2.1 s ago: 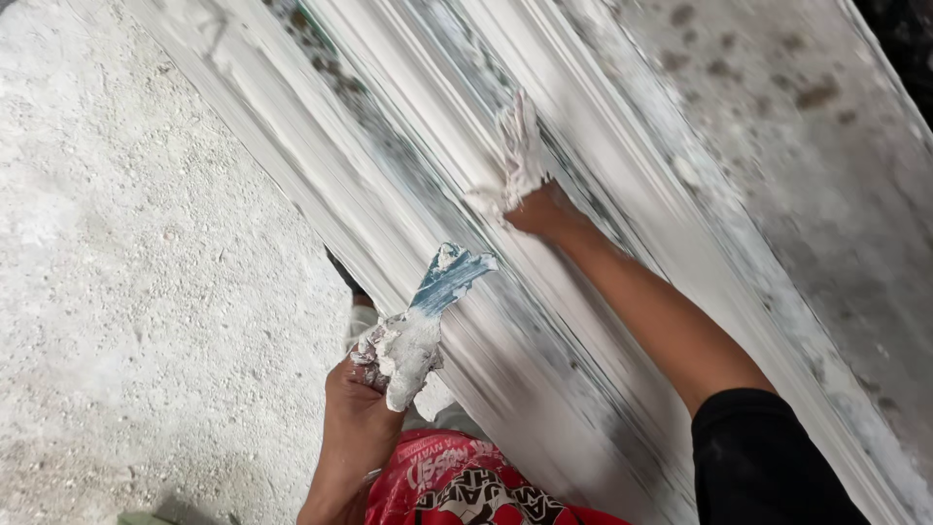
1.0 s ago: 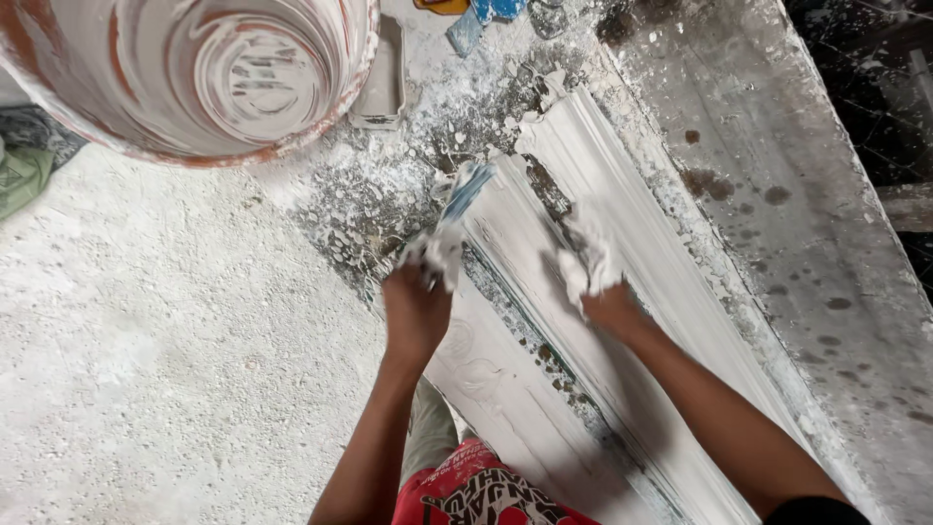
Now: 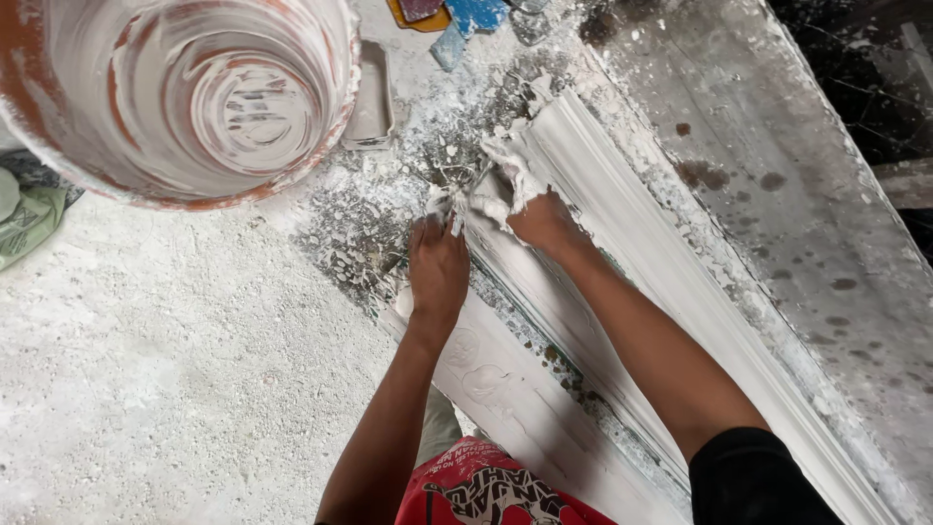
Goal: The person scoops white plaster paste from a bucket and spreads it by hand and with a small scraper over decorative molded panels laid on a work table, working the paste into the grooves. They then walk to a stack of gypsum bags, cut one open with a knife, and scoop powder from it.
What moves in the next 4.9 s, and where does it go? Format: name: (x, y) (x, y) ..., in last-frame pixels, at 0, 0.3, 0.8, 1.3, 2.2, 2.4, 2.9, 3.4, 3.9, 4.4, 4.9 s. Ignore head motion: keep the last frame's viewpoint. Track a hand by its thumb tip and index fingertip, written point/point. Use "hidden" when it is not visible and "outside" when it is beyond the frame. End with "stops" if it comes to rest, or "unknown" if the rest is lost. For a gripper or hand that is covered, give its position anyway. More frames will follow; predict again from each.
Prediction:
small blue plaster-caked scraper: (469, 193) (516, 251) (594, 333) (686, 429) outside outside outside outside outside outside outside
left hand: (457, 242)/(451, 230) (504, 298)/(495, 278) (577, 374)/(574, 357) (668, 469)/(669, 450) outside outside outside outside outside outside outside
right hand: (503, 223)/(518, 181) (529, 269)/(548, 220) (599, 350)/(617, 299) (700, 457)/(716, 405) outside outside outside outside outside outside outside

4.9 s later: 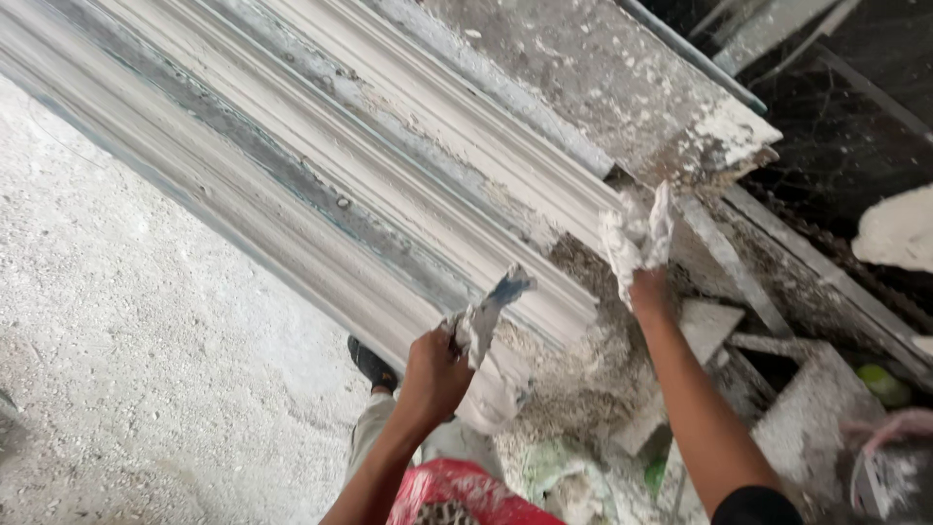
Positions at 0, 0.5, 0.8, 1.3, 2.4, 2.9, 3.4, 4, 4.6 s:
small blue plaster-caked scraper: (496, 302) (485, 306) (475, 276) (413, 197) (464, 134) (528, 184) (633, 264) (685, 376) (400, 321)
left hand: (482, 336)/(463, 350) (473, 350)/(476, 339) (455, 316)/(457, 311) (400, 245)/(396, 234) (453, 168)/(450, 170) (517, 221)/(515, 214) (627, 294)/(619, 282) (677, 385)/(670, 386) (400, 364)/(400, 360)
right hand: (633, 212)/(644, 202) (569, 226)/(577, 193) (609, 267)/(618, 232) (436, 136)/(439, 90) (453, 134)/(464, 85) (537, 195)/(543, 145) (640, 267)/(657, 219) (668, 360)/(674, 346) (539, 287)/(529, 278)

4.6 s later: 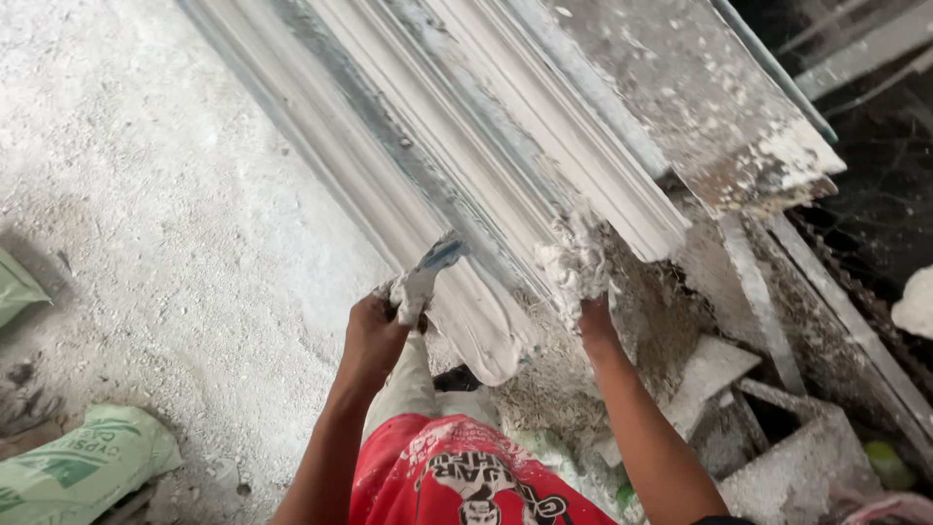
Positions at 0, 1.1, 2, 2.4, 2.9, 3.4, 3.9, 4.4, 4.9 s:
small blue plaster-caked scraper: (430, 265) (301, 141) outside outside outside outside outside outside outside
left hand: (421, 303)/(421, 301) (283, 161)/(287, 181) outside outside outside outside outside outside outside
right hand: (564, 270)/(556, 262) (424, 106)/(451, 48) outside outside outside outside outside outside outside

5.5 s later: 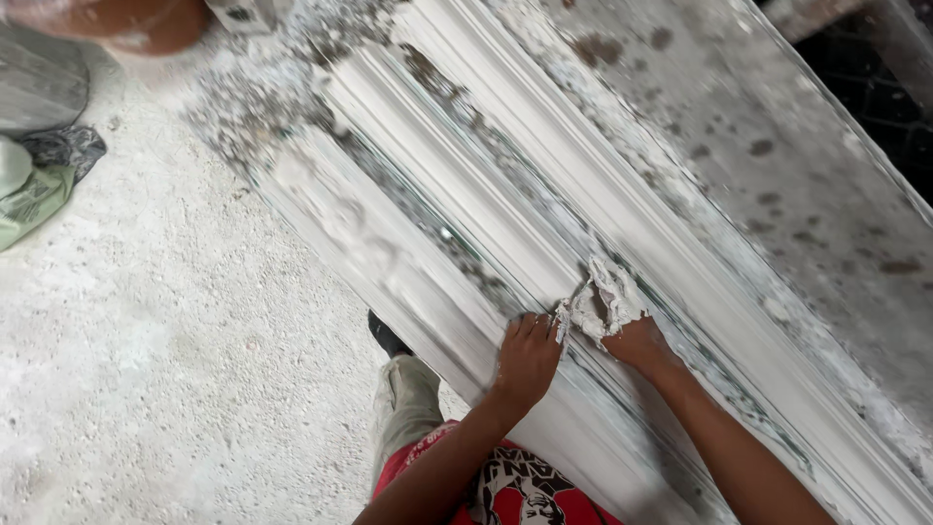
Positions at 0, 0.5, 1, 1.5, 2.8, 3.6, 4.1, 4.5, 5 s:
small blue plaster-caked scraper: (573, 299) (721, 460) outside outside outside outside outside outside (285, 369)
left hand: (552, 343)/(553, 329) (688, 480)/(687, 457) outside outside outside outside outside outside (308, 407)/(304, 382)
right hand: (577, 319)/(596, 268) (714, 461)/(732, 406) outside outside outside outside outside (574, 431)/(578, 422) (407, 277)/(419, 279)

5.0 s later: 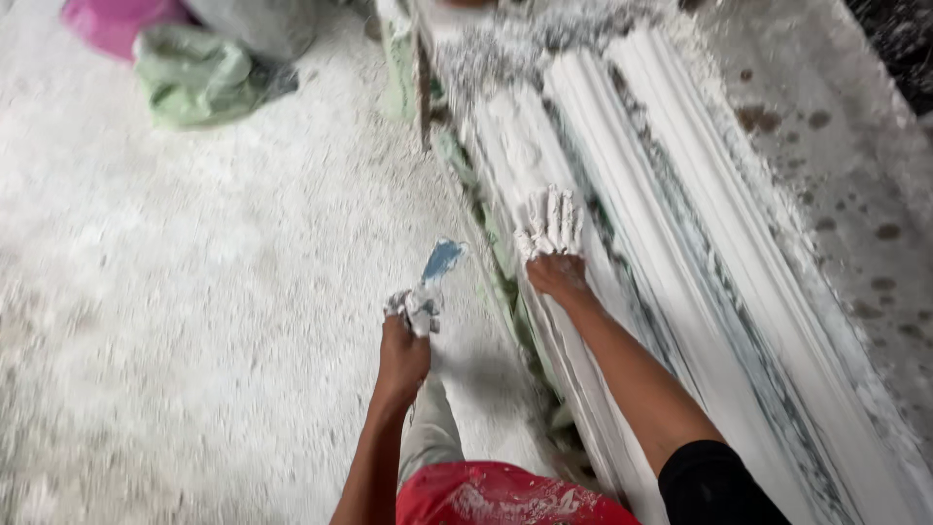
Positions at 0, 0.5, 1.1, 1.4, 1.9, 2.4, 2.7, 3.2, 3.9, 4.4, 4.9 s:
small blue plaster-caked scraper: (436, 270) (495, 50) (484, 21) stops
maroon profile scraper plate: hidden outside outside outside outside (614, 21) (510, 96) (486, 124) (504, 120) (427, 55) (524, 110)
left hand: (422, 320)/(425, 299) (471, 70)/(474, 54) outside outside outside (529, 90)/(540, 84) (441, 170)/(459, 148) (466, 159)/(481, 151) (493, 150)/(513, 135) (408, 111)/(438, 91) (486, 157)/(521, 146)
right hand: (531, 261)/(536, 270) (566, 235)/(568, 233) (579, 185)/(588, 171) (595, 210)/(605, 200) (603, 184)/(620, 173) (580, 133)/(577, 134) (548, 157)/(542, 151) (540, 206)/(542, 198) (542, 256)/(545, 251) (518, 152)/(518, 140) (538, 143)/(540, 130)

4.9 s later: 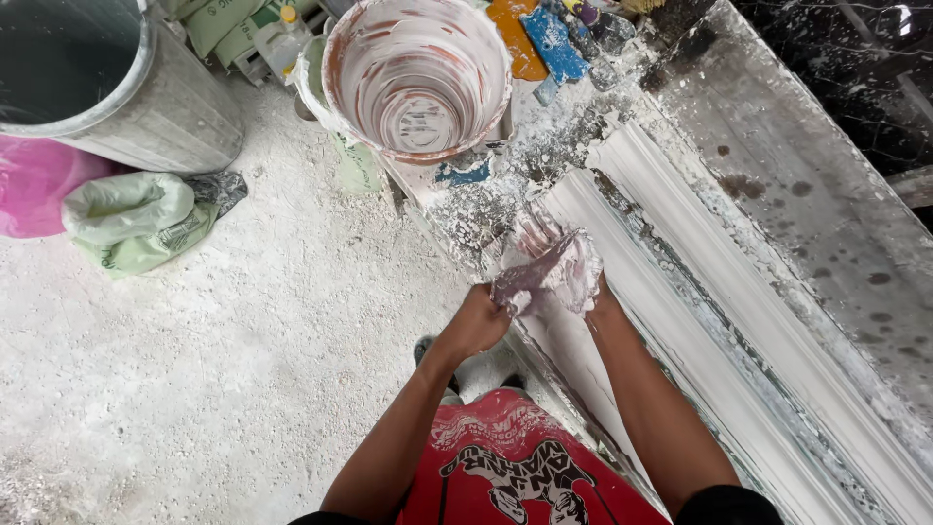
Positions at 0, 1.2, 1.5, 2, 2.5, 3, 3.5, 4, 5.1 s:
maroon profile scraper plate: (536, 273) (399, 309) (406, 317) (411, 281) (513, 251) (512, 243) (508, 241) (517, 257) (521, 271)
left hand: (505, 309)/(534, 286) (398, 328)/(401, 309) (403, 337)/(404, 323) (415, 302)/(425, 285) (519, 286)/(509, 262) (505, 265)/(502, 264) (499, 262)/(496, 265) (511, 272)/(509, 273) (536, 306)/(525, 290)
right hand: (540, 257)/(535, 239) (486, 204)/(492, 201) (500, 218)/(517, 218) (536, 289)/(549, 294) (521, 305)/(520, 279) (514, 308)/(515, 273) (505, 307)/(512, 278) (509, 317)/(526, 321) (550, 246)/(552, 247)

